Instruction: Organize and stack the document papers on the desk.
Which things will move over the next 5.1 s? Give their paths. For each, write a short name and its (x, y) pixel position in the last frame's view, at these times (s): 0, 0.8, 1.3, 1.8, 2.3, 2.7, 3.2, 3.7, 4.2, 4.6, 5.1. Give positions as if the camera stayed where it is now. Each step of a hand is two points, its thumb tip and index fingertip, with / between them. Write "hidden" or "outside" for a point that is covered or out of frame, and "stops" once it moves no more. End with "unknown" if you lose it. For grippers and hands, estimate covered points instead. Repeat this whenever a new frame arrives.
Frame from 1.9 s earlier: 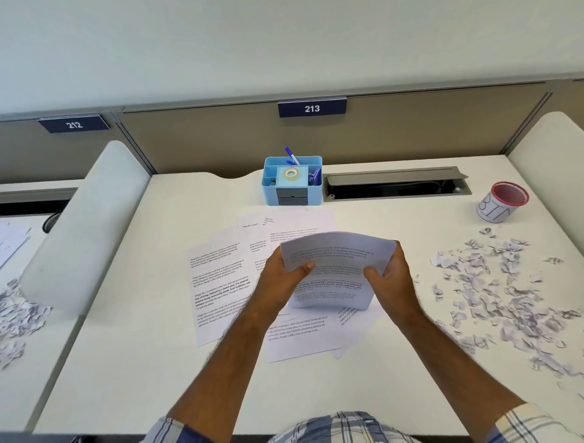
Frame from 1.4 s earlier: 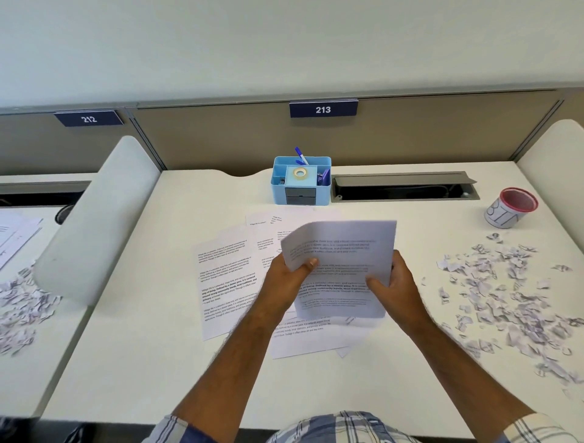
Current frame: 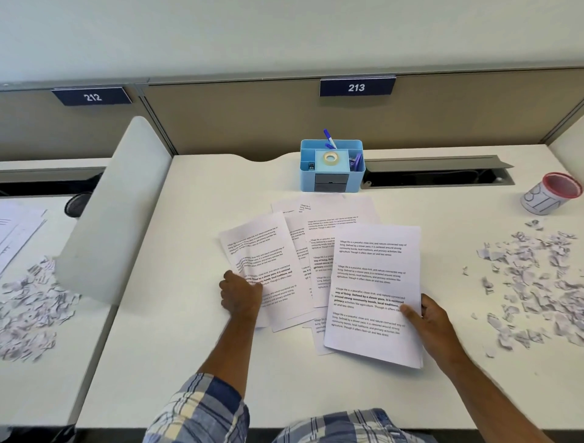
stack of printed papers: (374, 292) (376, 285) (401, 277) (389, 279) (396, 273) (408, 274) (415, 272) (415, 272) (432, 253) (427, 252) (398, 247)
printed paper sheet: (268, 269) (295, 283) (358, 276) (375, 283) hidden hidden hidden hidden hidden hidden hidden
printed paper sheet: (324, 251) (324, 251) (324, 251) (324, 251) (324, 251) (363, 241) (369, 239) (385, 243) (438, 267) (434, 284) (442, 247)
left hand: (260, 287)/(235, 280) (280, 276)/(274, 257) (332, 291)/(323, 276) (352, 298)/(341, 277) (337, 273)/(308, 266) (346, 281)/(305, 259) (338, 280)/(328, 272) (344, 276)/(336, 261) (375, 294)/(355, 283) (366, 283)/(363, 279) (373, 264)/(366, 250)
right hand: (401, 307)/(401, 298) (402, 295)/(399, 283) (406, 291)/(401, 279) (412, 272)/(402, 264) (422, 283)/(423, 270) (432, 285)/(435, 274) (440, 283)/(442, 270) (440, 283)/(441, 272) (428, 272)/(426, 259) (427, 272)/(419, 262) (427, 259)/(425, 246)

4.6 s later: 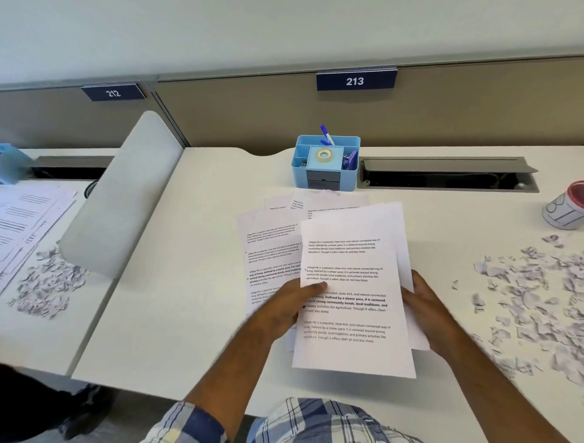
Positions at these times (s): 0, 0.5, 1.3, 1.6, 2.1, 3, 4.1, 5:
stack of printed papers: (398, 260) (360, 252) (361, 264) (362, 263) (358, 254) (384, 279) (381, 287) (377, 262)
printed paper sheet: (351, 294) (351, 259) hidden hidden hidden hidden hidden hidden
pair of printed sheets: (274, 260) (274, 260) (274, 260) (274, 260) (274, 260) (281, 262) (258, 254) (310, 279)
left hand: (326, 286)/(329, 281) (330, 267)/(327, 253) (337, 259)/(321, 236) (338, 258)/(325, 238) (333, 256)/(328, 244) (278, 284)/(250, 273) (230, 275)/(227, 271) (285, 300)/(279, 283)
right hand: (394, 281)/(389, 270) (390, 268)/(391, 254) (387, 265)/(398, 245) (386, 268)/(394, 251) (384, 276)/(388, 262) (404, 297)/(408, 282) (399, 303)/(403, 291) (383, 268)/(375, 257)

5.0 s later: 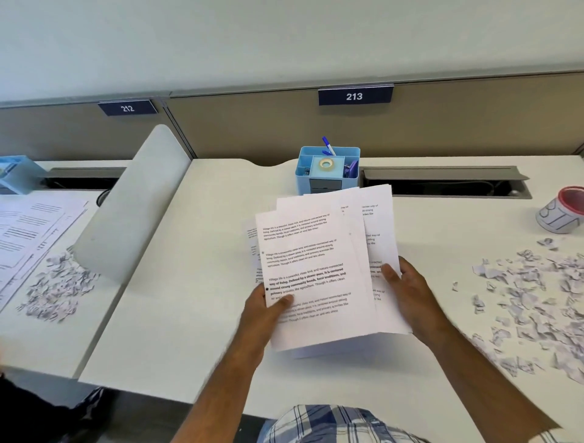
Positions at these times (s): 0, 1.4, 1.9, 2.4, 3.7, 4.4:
stack of printed papers: (379, 260) (344, 273) (347, 277) (346, 275) (378, 292) (381, 290)
few printed sheets: (328, 313) (328, 313) (328, 313) (328, 313) (313, 290) (297, 282)
left hand: (291, 298)/(285, 283) (321, 271)/(305, 244) (320, 267)/(307, 246) (321, 269)/(316, 255) (310, 309)/(291, 298) (278, 293)/(275, 280)
right hand: (384, 266)/(376, 257) (373, 275)/(384, 250) (375, 277)/(387, 255) (373, 287)/(376, 267) (398, 313)/(405, 297) (400, 314)/(405, 297)

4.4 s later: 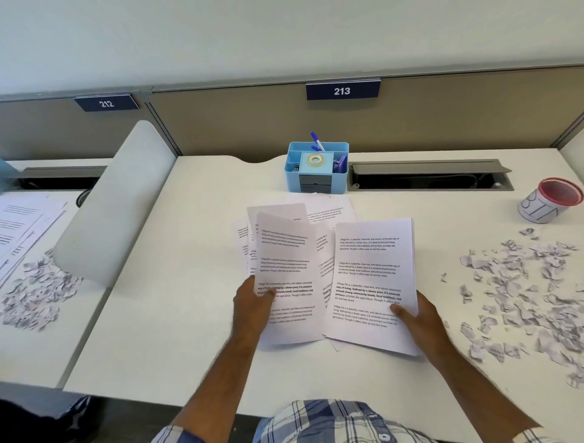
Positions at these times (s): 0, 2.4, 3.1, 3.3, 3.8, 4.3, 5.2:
stack of printed papers: (373, 284) (333, 262) (319, 292) (315, 291) (318, 281) (305, 260) (288, 252)
few printed sheets: (290, 279) (276, 298) (280, 290) (285, 288) (283, 281) (277, 253) hidden
left hand: (271, 291)/(267, 278) (244, 302)/(243, 293) (260, 301)/(260, 291) (267, 300)/(266, 289) (268, 285)/(262, 279) (269, 271)/(262, 258) (261, 249)/(256, 229)
right hand: (393, 306)/(397, 290) (358, 275)/(334, 283) (322, 291)/(321, 286) (315, 293)/(319, 285) (317, 295)/(322, 277) (321, 282)/(324, 268) (317, 251)/(325, 230)

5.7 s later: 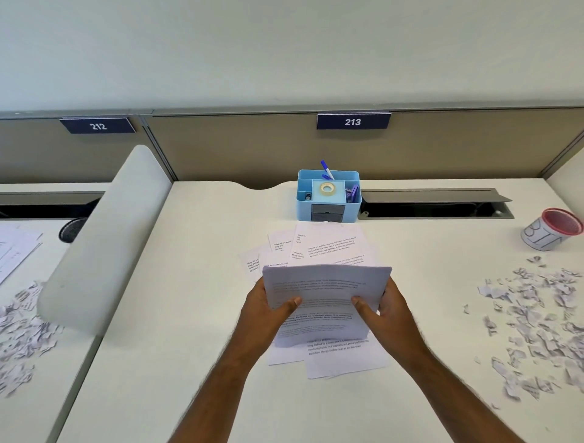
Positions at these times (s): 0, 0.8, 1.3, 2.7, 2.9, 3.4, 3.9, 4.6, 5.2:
stack of printed papers: (324, 301) (330, 307) (351, 307) (411, 338) (411, 339) (423, 331) (428, 325) (424, 317) (422, 312)
pair of printed sheets: (330, 248) (330, 248) (330, 248) (364, 280) (362, 281) (355, 292) (336, 305) (384, 325) (383, 321)
left hand: (298, 295)/(288, 274) (306, 310)/(298, 293) (329, 309)/(321, 297) (354, 319)/(330, 317) (349, 319)/(327, 313) (332, 325)/(316, 314) (305, 346)/(295, 332) (333, 359)/(336, 332) (343, 337)/(334, 318)
right hand: (354, 298)/(361, 274) (352, 316)/(362, 290) (373, 327)/(377, 308) (432, 345)/(430, 334) (431, 346)/(428, 334) (446, 339)/(443, 321) (452, 334)/(449, 321) (427, 321)/(413, 312) (428, 323)/(413, 310)

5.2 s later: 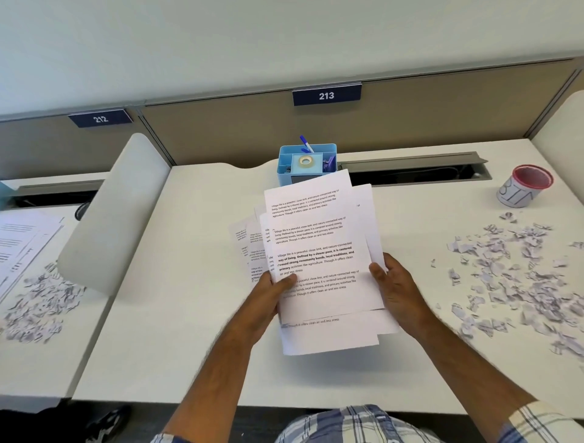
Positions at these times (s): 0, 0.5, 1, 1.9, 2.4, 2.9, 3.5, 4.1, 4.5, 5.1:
stack of printed papers: (368, 256) (330, 241) (333, 268) (333, 265) (336, 251) (348, 261) (348, 264) (348, 264) (350, 267) (342, 266)
pair of printed sheets: (321, 258) (327, 236) hidden hidden hidden hidden hidden hidden hidden hidden
pair of printed sheets: (256, 251) (256, 251) (256, 251) (256, 251) (256, 251) (256, 251) (285, 243) (281, 236) (253, 237) (277, 228)
left hand: (299, 279)/(296, 266) (300, 270)/(297, 252) (303, 264)/(305, 248) (315, 266)/(308, 254) (315, 245)/(311, 240) (269, 267)/(244, 264) (274, 261)/(259, 260) (263, 247)/(258, 245) (227, 243)/(223, 240) (241, 246)/(246, 230)
right hand: (371, 264)/(362, 255) (363, 267)/(362, 248) (360, 262)/(361, 248) (354, 271)/(358, 255) (359, 273)/(359, 263) (364, 277)/(365, 267) (363, 277)/(365, 269) (363, 278)/(365, 271) (365, 280)/(367, 270) (354, 274)/(353, 262)

